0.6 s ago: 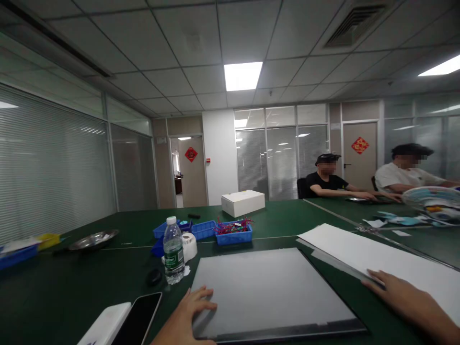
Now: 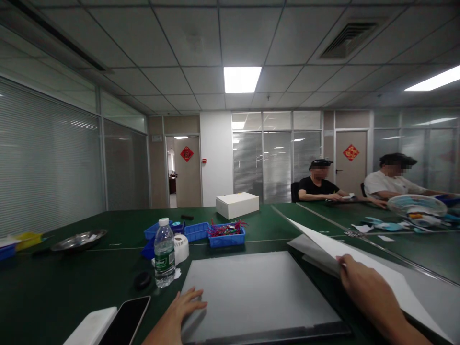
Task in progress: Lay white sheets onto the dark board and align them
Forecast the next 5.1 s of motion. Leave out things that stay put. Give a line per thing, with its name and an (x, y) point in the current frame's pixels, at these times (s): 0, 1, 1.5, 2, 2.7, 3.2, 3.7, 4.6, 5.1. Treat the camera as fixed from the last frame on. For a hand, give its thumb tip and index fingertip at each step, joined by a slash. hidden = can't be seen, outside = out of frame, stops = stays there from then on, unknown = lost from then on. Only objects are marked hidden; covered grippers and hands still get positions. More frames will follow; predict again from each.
opaque white sheet: hidden (258, 286) (248, 289) (250, 289) (253, 289) (254, 291) (254, 291) hidden hidden
translucent white film sheet: (417, 286) (417, 286) (417, 286) (417, 286) (417, 286) (395, 285) (385, 282) (254, 295) (251, 295)
left hand: outside/(207, 305) (210, 319)/(206, 328) unknown

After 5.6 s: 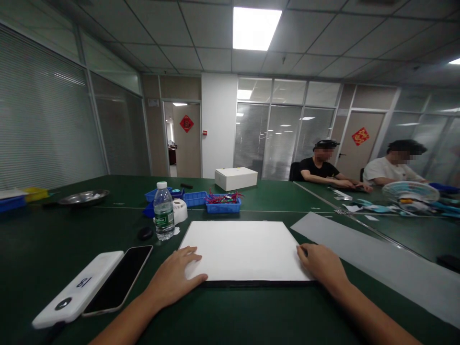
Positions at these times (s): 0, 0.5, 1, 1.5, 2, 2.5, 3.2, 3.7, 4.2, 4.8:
translucent white film sheet: (374, 256) (374, 256) (374, 256) (376, 256) (377, 258) (353, 253) (319, 246) (304, 242) (273, 245) (256, 247)
left hand: (205, 277)/(202, 258) (201, 267)/(201, 258) stops
right hand: (298, 248)/(300, 254) (296, 250)/(298, 252) (309, 245)/(308, 239) (328, 253)/(334, 251) (328, 249)/(334, 251) (319, 244)/(319, 249) (325, 243)/(328, 237) (321, 253)/(328, 247) (301, 252)/(304, 246) (309, 249)/(317, 243)

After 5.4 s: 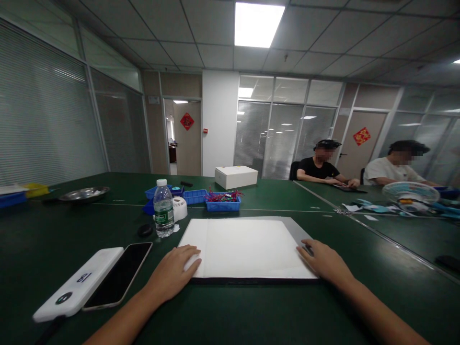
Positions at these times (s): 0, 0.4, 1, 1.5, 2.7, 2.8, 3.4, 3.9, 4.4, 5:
dark flat panel: (242, 257) (242, 257) (242, 257) (242, 257) (242, 257) (242, 257) (241, 257) (243, 249) (245, 246) (262, 246)
translucent white film sheet: (250, 245) (243, 247) (240, 246) (238, 246) (241, 247) (241, 247) (240, 247) (241, 240) (244, 237) (260, 237)
left hand: (201, 263)/(200, 252) (201, 266)/(202, 244) (195, 259)/(196, 247) (193, 258)/(192, 244) (195, 260)/(194, 249) (195, 260)/(194, 248) (196, 260)/(195, 244) (195, 261)/(195, 246) (195, 255)/(194, 243) (193, 266)/(208, 248)
right hand: (299, 247)/(302, 243) (295, 249)/(291, 243) (303, 243)/(302, 242) (302, 245)/(300, 241) (295, 249)/(292, 245) (294, 249)/(291, 245) (294, 245)/(296, 241) (310, 237)/(302, 227) (304, 246)/(306, 237) (332, 230)/(329, 230)

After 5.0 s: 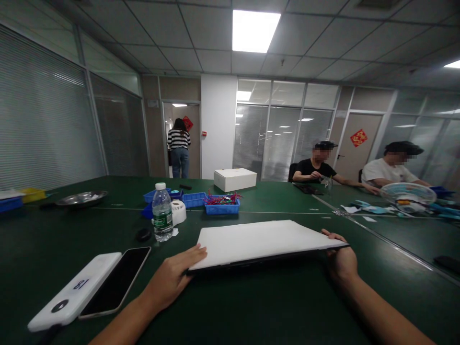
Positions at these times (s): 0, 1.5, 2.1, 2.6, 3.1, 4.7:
dark flat panel: (260, 249) (298, 248) (337, 248) (340, 244) (333, 232) hidden
left hand: (191, 270)/(207, 252) (196, 259)/(195, 239) (195, 264)/(194, 249) (194, 265)/(194, 249) (194, 262)/(193, 248) (195, 270)/(200, 257)
right hand: (331, 232)/(327, 232) (333, 242)/(329, 233) (367, 230)/(363, 223) (369, 224)/(364, 214) (368, 214)/(361, 207) (341, 250)/(350, 258)

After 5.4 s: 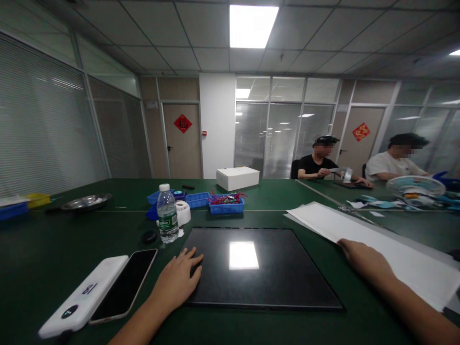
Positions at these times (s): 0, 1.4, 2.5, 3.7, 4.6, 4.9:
opaque white sheet: (370, 247) (368, 238) (253, 266) (250, 263) stops
right hand: (342, 248)/(340, 249) (361, 235)/(359, 233) unknown

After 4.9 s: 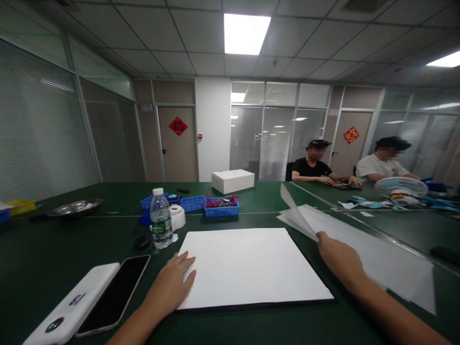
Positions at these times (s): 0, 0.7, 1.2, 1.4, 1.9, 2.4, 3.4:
translucent white film sheet: (349, 244) (247, 264) (243, 264) stops
left hand: (196, 273)/(195, 259) (189, 257)/(186, 252) (188, 256)/(185, 249) (189, 260)/(187, 250) (190, 262)/(189, 252) (190, 263)/(188, 253) (193, 270)/(192, 256)
right hand: (320, 244)/(319, 242) (277, 296)/(266, 290) (274, 304)/(259, 297) (272, 305)/(256, 298) (274, 303)/(259, 299) (272, 307)/(255, 302) (322, 246)/(327, 239)

